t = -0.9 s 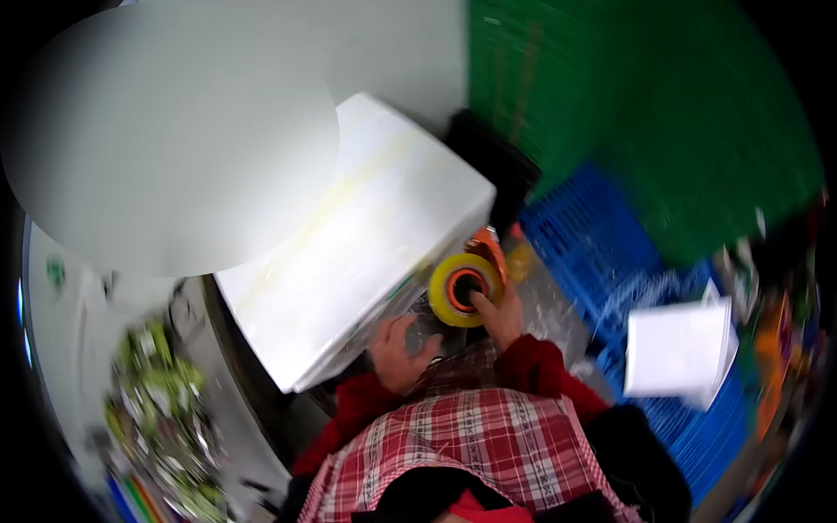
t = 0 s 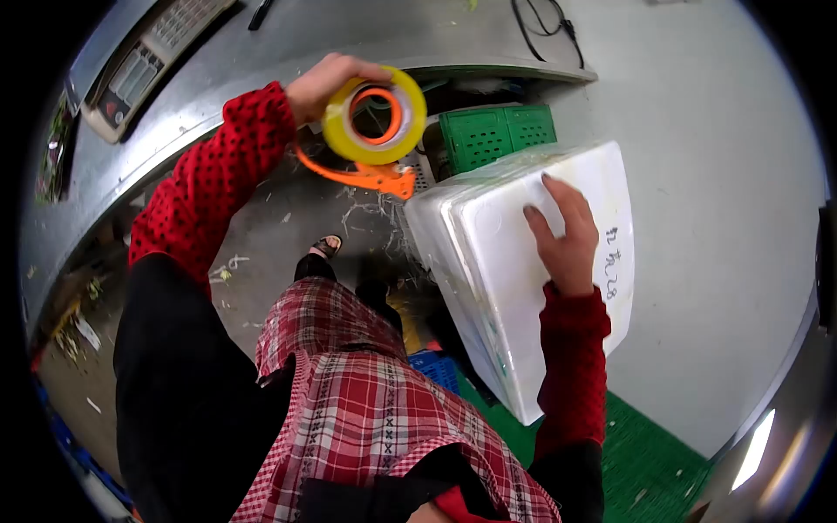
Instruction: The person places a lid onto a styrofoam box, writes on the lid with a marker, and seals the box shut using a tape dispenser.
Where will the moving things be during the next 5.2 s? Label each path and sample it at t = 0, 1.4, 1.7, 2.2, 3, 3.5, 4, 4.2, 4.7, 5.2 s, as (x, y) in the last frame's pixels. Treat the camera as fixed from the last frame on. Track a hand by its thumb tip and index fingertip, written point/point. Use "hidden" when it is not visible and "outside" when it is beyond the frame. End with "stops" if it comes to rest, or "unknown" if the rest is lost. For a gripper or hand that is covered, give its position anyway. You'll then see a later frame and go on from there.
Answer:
orange tape dispenser with yellow tape roll: (373, 127) (562, 159) (633, 156) (634, 220) (595, 398) (482, 486) (418, 515) (409, 499) (434, 407) (298, 180)
left hand: (383, 73)/(386, 85) (534, 338)/(562, 278) (510, 313)/(527, 260) (505, 308)/(520, 251) (477, 282)/(493, 225) (479, 411)/(526, 402) (443, 443)/(513, 433) (436, 457)/(490, 462) (432, 387)/(434, 381) (291, 114)/(307, 130)
right hand: (530, 211)/(548, 183) (581, 129)/(556, 116) (642, 142)/(629, 121) (647, 220)/(645, 198) (601, 403)/(609, 397) (483, 490)/(496, 484) (417, 521)/(429, 522) (406, 507)/(420, 510) (418, 412)/(436, 411) (276, 237)/(283, 219)

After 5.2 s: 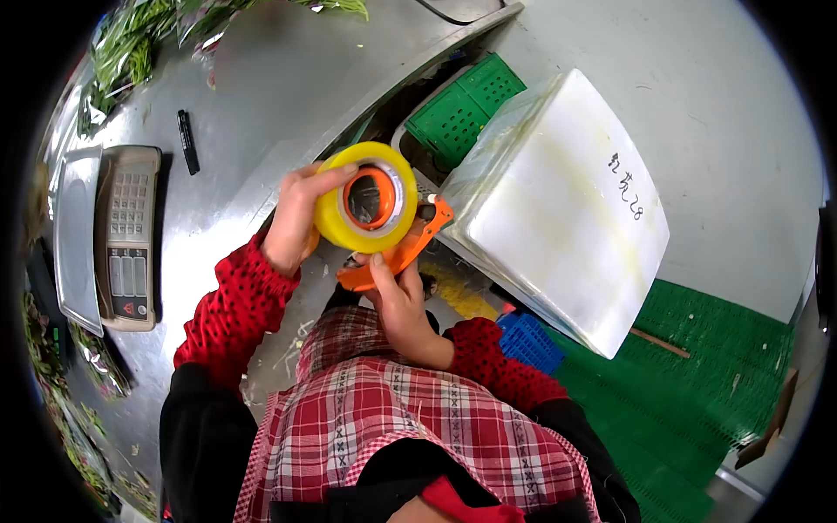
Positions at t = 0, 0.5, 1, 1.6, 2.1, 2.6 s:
orange tape dispenser with yellow tape roll: (374, 209) (420, 154) (403, 220) (392, 156) (284, 301) (178, 251)
left hand: (346, 166)/(358, 169) (398, 105)/(403, 114) (367, 223)/(368, 225) (395, 207)/(365, 171) (190, 262)/(213, 247) (195, 308)/(204, 295)
right hand: (378, 258)/(372, 242) (409, 186)/(382, 195) (404, 236)/(415, 212) (406, 170)/(398, 118) (304, 281)/(269, 268) (183, 249)/(181, 254)

